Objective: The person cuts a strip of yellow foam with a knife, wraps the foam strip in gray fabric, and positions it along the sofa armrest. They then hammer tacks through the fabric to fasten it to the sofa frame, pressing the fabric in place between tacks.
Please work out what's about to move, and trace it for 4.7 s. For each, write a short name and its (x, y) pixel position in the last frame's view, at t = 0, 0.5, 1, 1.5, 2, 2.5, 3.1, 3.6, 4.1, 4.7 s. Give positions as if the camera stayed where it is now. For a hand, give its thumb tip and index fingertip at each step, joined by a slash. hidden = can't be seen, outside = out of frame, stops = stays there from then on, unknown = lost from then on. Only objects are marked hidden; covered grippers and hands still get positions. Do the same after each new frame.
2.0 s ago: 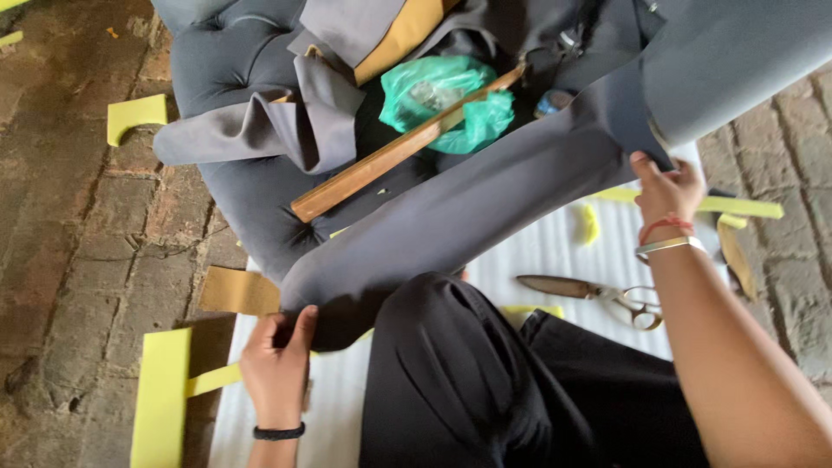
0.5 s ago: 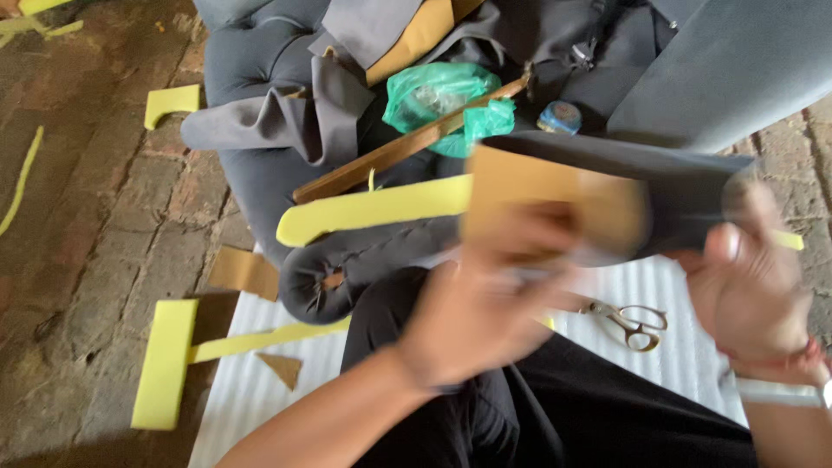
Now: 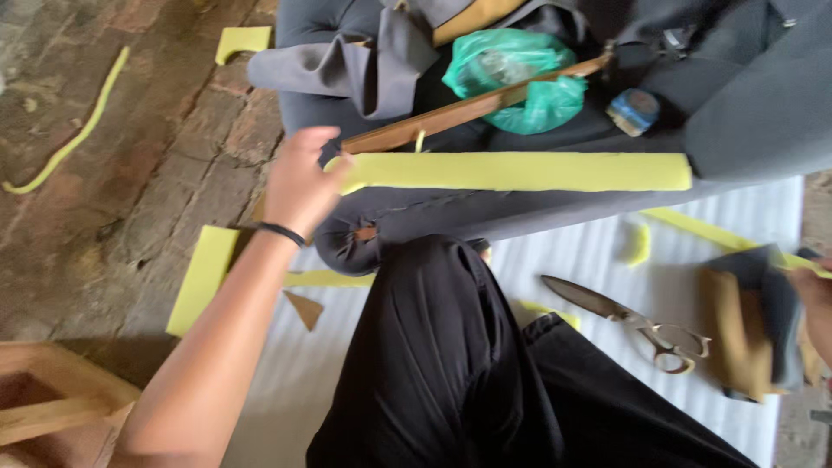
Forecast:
gray fabric strip with tan backing: (751, 319) (750, 269) (750, 269) (750, 269) (750, 269) (750, 269) (750, 269) (758, 320) (805, 299) (819, 334)
long yellow foam strip with rounded end: (510, 170) (482, 179) (531, 193) (511, 194) (493, 199) (493, 195) (444, 193) (450, 184) (465, 183) (500, 199)
left hand: (355, 159)/(337, 147) (317, 191)/(322, 180) (359, 220)/(353, 204) (370, 244)/(364, 207) (368, 250)/(356, 207) (370, 250)/(358, 207) (588, 186)/(596, 174) (574, 190)/(583, 171) (593, 192)/(605, 166) (686, 258)/(691, 233)
right hand: (741, 278)/(768, 266) (669, 170)/(683, 173) (697, 181)/(719, 175) (633, 185)/(658, 172) (609, 183)/(655, 159) (606, 177)/(661, 156) (597, 177)/(647, 151) (717, 300)/(743, 275) (812, 296)/(818, 286) (686, 326)/(699, 306)

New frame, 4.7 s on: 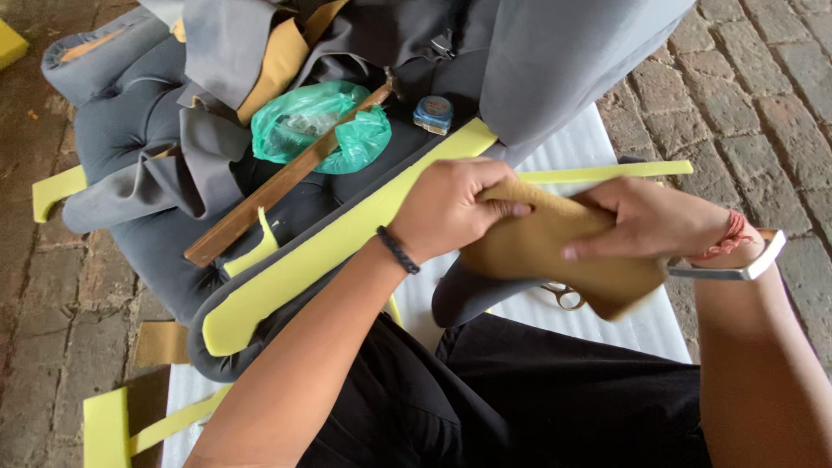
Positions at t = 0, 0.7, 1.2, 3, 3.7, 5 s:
gray fabric strip with tan backing: (553, 254) (352, 385) (385, 386) (444, 209) (334, 227) (348, 228)
left hand: (527, 211)/(520, 189) outside (280, 397)/(305, 392) (381, 238)/(385, 238) (187, 268)/(201, 265) (227, 289)/(204, 278)
right hand: (566, 262)/(571, 239) (580, 303)/(567, 292) (579, 316)/(569, 299) outside unknown

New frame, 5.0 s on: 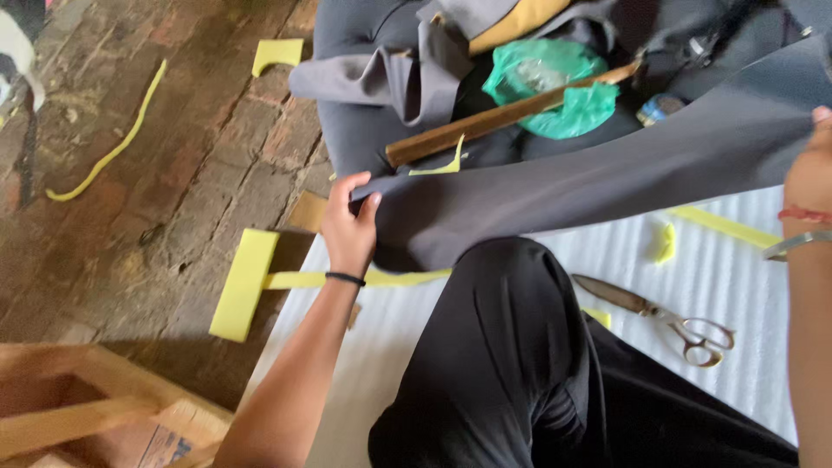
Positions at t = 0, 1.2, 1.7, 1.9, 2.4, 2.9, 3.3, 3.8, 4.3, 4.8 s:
gray fabric strip with tan backing: (585, 185) (536, 195) (528, 200) (531, 197) (496, 203) (491, 202) (489, 207) stops
left hand: (377, 192)/(365, 174) (430, 221)/(431, 190) (415, 237)/(416, 205) (415, 239)/(417, 204) (613, 194)/(607, 182) (606, 197)/(589, 164) (605, 198)/(600, 167) (608, 202)/(606, 164) (616, 174)/(607, 168) (619, 172)/(606, 167)
right hand: (801, 124)/(809, 116) (708, 141)/(713, 143) (601, 210)/(600, 192) (600, 190)/(597, 161) (623, 188)/(619, 155) (620, 190)/(617, 153) (618, 189)/(621, 155) (623, 190)/(633, 154) (635, 169)/(652, 170) (644, 164)/(646, 156)

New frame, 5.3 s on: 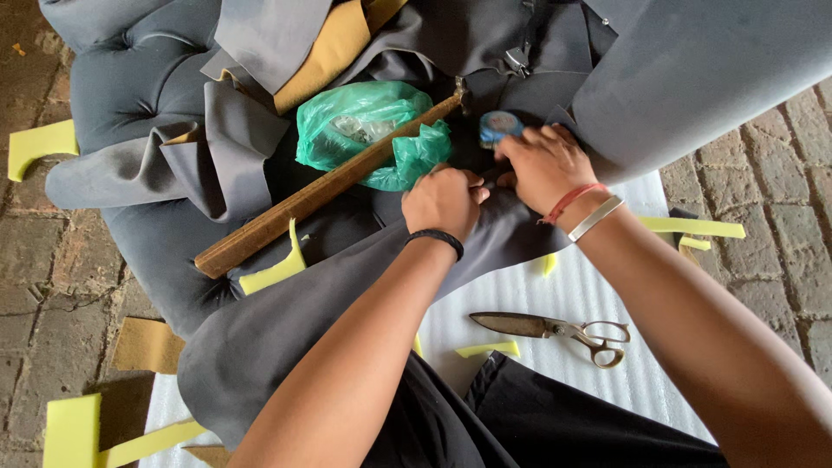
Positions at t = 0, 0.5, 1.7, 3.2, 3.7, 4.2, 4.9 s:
gray fabric strip with tan backing: (370, 263) (370, 254) (370, 257) (419, 278) (432, 276) (382, 247) (386, 251)
left hand: (482, 191)/(479, 183) (483, 179)/(468, 189) (482, 191)/(469, 181) (496, 194)/(496, 186) (502, 208)/(507, 171) (492, 183)/(494, 185) (497, 171)/(494, 176)
right hand: (506, 174)/(505, 164) (499, 200)/(495, 177) (556, 205)/(566, 193) (531, 242)/(506, 234) (541, 199)/(539, 177) (547, 191)/(550, 174) (592, 166)/(572, 157)

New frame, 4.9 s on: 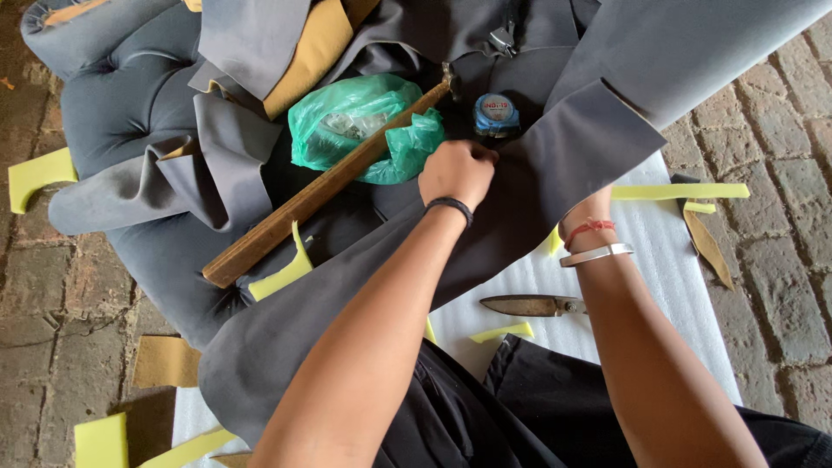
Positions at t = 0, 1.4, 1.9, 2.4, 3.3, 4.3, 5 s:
gray fabric strip with tan backing: (390, 247) (390, 244) (429, 235) (438, 232) (442, 233) (436, 236) (426, 248)
wooden-handled hammer: (331, 181) (331, 181) (331, 181) (331, 181) (331, 181) (331, 181) (243, 21)
left hand: (493, 155)/(490, 161) (476, 158)/(472, 154) (295, 305)/(280, 300) (286, 327)/(271, 344) (298, 346)/(290, 369) (360, 126)/(366, 119) (260, 74)/(235, 58)
right hand: (588, 140)/(567, 133) (503, 179)/(495, 157) (515, 152)/(525, 138) (521, 139)/(529, 119) (539, 135)/(564, 148) (490, 180)/(498, 156) (489, 180)/(498, 155)

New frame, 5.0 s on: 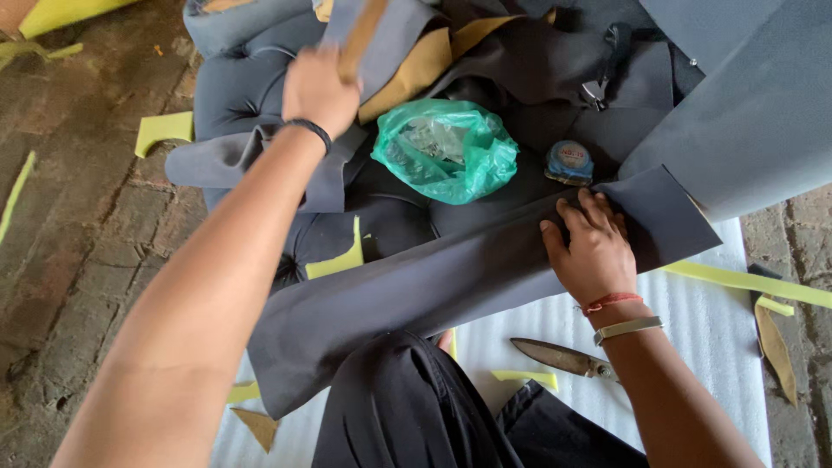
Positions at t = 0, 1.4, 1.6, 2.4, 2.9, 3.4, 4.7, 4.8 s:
gray fabric strip with tan backing: (468, 273) (479, 268) (476, 268) (475, 270) (475, 267) stops
wooden-handled hammer: (360, 36) (334, 149) stops
green plastic bag: (445, 149) (452, 125) (450, 130) (447, 114) (445, 127) (441, 135) (462, 104) (463, 102)
handful of small metal tacks: hidden hidden hidden hidden hidden hidden (423, 154) (423, 192)
left hand: (359, 81)/(342, 63) (439, 148)/(441, 140) (438, 156)/(452, 132) (437, 136)/(442, 113) (446, 151)/(453, 134) (437, 170)/(444, 164) (437, 119)/(423, 143) (444, 142)/(430, 167)

